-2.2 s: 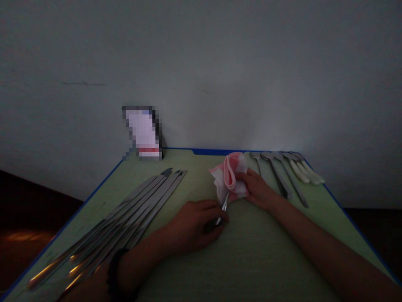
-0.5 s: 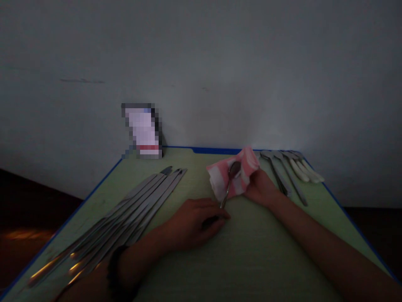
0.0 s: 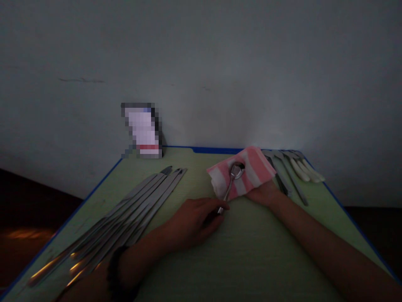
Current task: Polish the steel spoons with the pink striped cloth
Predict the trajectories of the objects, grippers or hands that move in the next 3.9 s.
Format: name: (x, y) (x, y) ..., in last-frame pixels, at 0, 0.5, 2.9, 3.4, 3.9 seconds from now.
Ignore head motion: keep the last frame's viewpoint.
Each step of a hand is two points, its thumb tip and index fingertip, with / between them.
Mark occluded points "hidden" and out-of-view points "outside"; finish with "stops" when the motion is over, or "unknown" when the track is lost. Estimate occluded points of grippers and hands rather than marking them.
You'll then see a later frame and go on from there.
left hand: (220, 219)/(229, 212) (218, 220)/(219, 210) (213, 201)/(223, 185) (215, 203)/(224, 187) (212, 202)/(220, 189)

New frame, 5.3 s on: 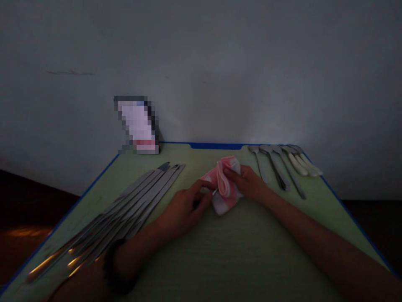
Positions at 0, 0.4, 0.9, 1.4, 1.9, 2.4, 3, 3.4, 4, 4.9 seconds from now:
steel spoon: (214, 192) (222, 190) (227, 203) (222, 199) stops
pink and white striped cloth: (224, 183) (232, 167) (224, 173) (227, 170) (227, 170) (225, 172) stops
left hand: (211, 196)/(215, 191) (216, 216)/(229, 212) (225, 230)/(234, 226) (216, 225)/(227, 228) stops
right hand: (225, 171)/(228, 181) (241, 154)/(230, 161) (229, 164)/(228, 176) (235, 160)/(229, 169) (235, 160)/(230, 168) (232, 162)/(229, 171) (231, 163)/(230, 172) stops

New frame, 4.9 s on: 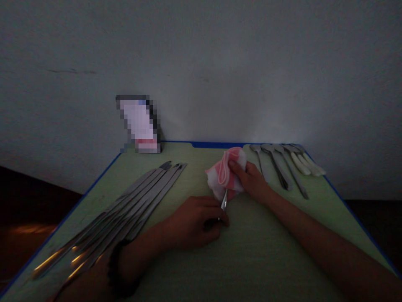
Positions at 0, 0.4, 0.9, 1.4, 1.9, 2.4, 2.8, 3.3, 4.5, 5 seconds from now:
steel spoon: (224, 200) (224, 201) (224, 201) (224, 201) (224, 199) (224, 194) (220, 191) (220, 185) (218, 194) (217, 195)
pink and white striped cloth: (225, 173) (225, 173) (225, 173) (225, 173) (227, 170) (230, 168) (222, 168) (236, 161) (222, 169) (223, 172)
left hand: (218, 227)/(228, 229) (218, 227)/(229, 229) (217, 227)/(229, 229) (218, 227)/(229, 229) (219, 225)/(229, 227) (221, 213)/(226, 210) (217, 205)/(222, 207) (216, 206)/(225, 205) (218, 211)/(229, 208) (217, 213)/(228, 212)
right hand: (231, 163)/(232, 173) (231, 164)/(232, 174) (231, 163)/(232, 174) (231, 164)/(233, 174) (237, 158)/(232, 169) (234, 165)/(232, 162) (237, 169)/(226, 166) (243, 160)/(238, 158) (234, 165)/(229, 165) (227, 171)/(223, 169)

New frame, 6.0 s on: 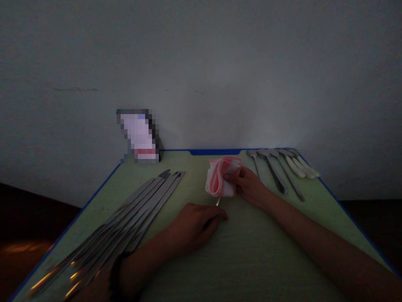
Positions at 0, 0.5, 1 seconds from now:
right hand: (226, 179)/(224, 172) (229, 173)/(227, 171) (228, 171)/(222, 173)

